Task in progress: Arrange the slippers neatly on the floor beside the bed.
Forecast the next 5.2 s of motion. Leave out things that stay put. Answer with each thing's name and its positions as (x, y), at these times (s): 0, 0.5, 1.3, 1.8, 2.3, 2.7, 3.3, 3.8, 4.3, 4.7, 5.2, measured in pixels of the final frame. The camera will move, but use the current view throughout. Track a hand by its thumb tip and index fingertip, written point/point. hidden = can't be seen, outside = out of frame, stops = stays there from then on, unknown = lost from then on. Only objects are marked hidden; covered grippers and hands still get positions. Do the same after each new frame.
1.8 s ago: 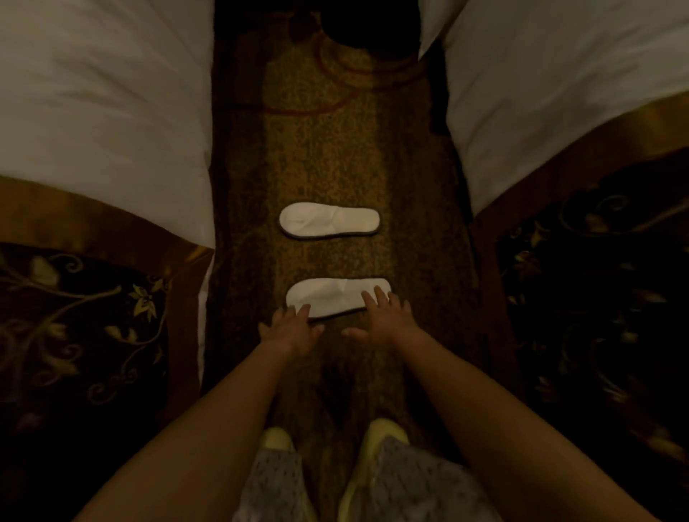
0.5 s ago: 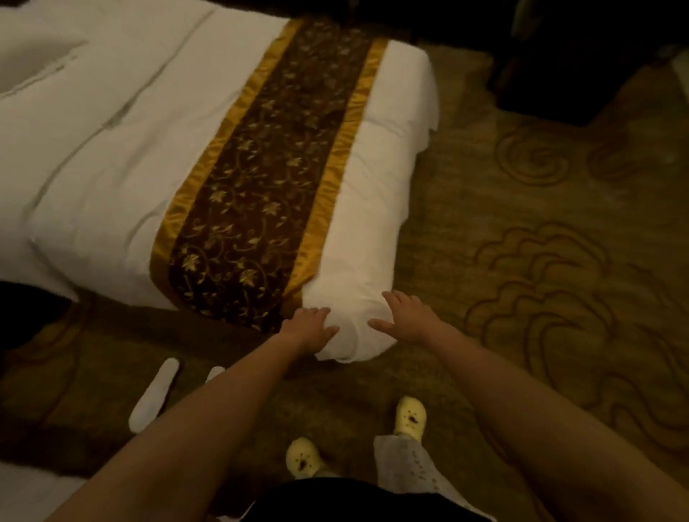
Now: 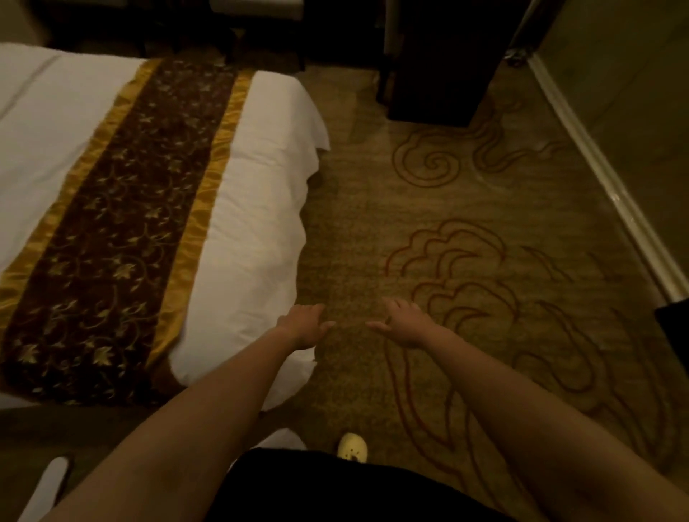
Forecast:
left hand: (332, 321)/(321, 305) (372, 229)/(362, 224) (398, 124)/(388, 125) (381, 92)/(370, 97) (356, 46)/(347, 52) (342, 21)/(333, 29) (295, 7)/(287, 17) outside/(249, 3) outside outside/(190, 13) outside/(170, 9)
right hand: (366, 322)/(384, 298) (407, 228)/(422, 222) (422, 125)/(427, 128) (402, 90)/(406, 93) (376, 39)/(380, 43) (360, 14)/(360, 20) outside outside outside outside outside

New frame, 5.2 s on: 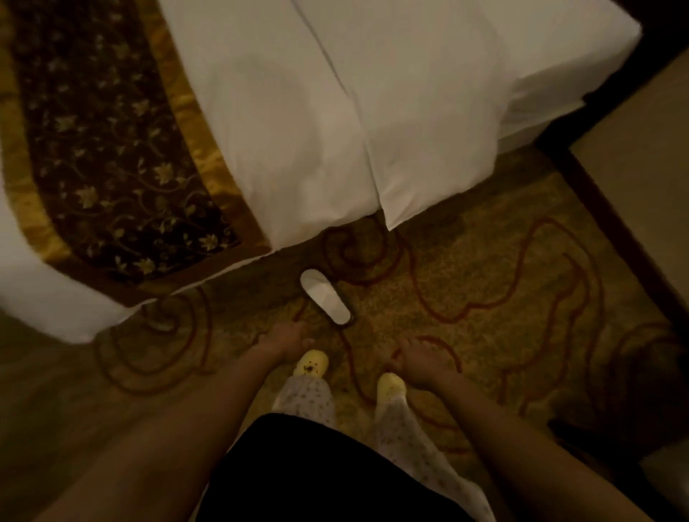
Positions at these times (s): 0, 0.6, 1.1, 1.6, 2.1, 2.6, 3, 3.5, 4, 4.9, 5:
white slipper with dark trim: (326, 297) (326, 297) (326, 297) (326, 292) (345, 276) (346, 280) (346, 280) (346, 280) (346, 280) (332, 298) (334, 297)
white slipper with dark trim: hidden hidden hidden (337, 321) (323, 305) (307, 302) (307, 311) (303, 311) (302, 311) (309, 310) (309, 310)
left hand: (313, 338)/(307, 326) (334, 323)/(326, 313) (330, 309)/(318, 306) (324, 302)/(319, 301) (314, 307)/(309, 304) (280, 298)/(290, 295) (292, 314)/(292, 305) (300, 321)/(290, 317) (301, 320)/(285, 315) (326, 288)/(327, 277) (327, 288)/(328, 279)
right hand: (383, 357)/(399, 338) (352, 310)/(360, 301) (335, 305)/(346, 296) (333, 299)/(343, 291) (350, 286)/(358, 276) (319, 302)/(314, 297) (323, 288)/(313, 284) (303, 309)/(307, 293) (304, 308)/(307, 292) (344, 307)/(333, 285) (347, 301)/(334, 282)

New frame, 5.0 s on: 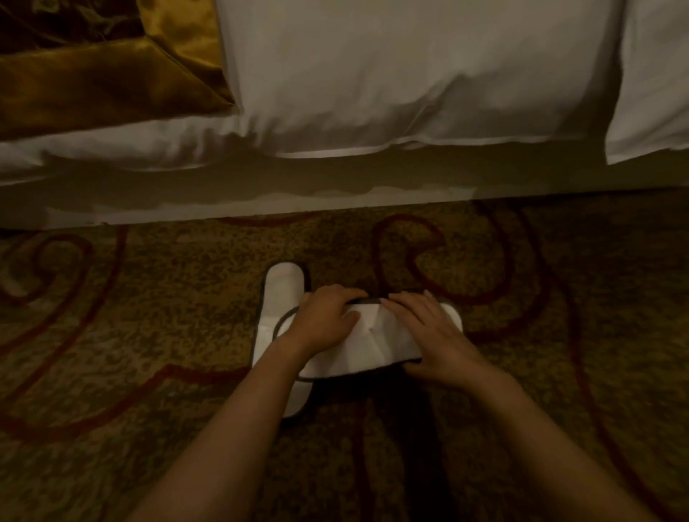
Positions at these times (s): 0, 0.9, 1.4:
white slipper with dark trim: (368, 338) (395, 335) (393, 334)
left hand: (359, 308)/(367, 288) (381, 349)/(361, 325) (378, 350)/(358, 321)
right hand: (399, 361)/(382, 296) (406, 337)/(423, 309) (406, 334)/(420, 308)

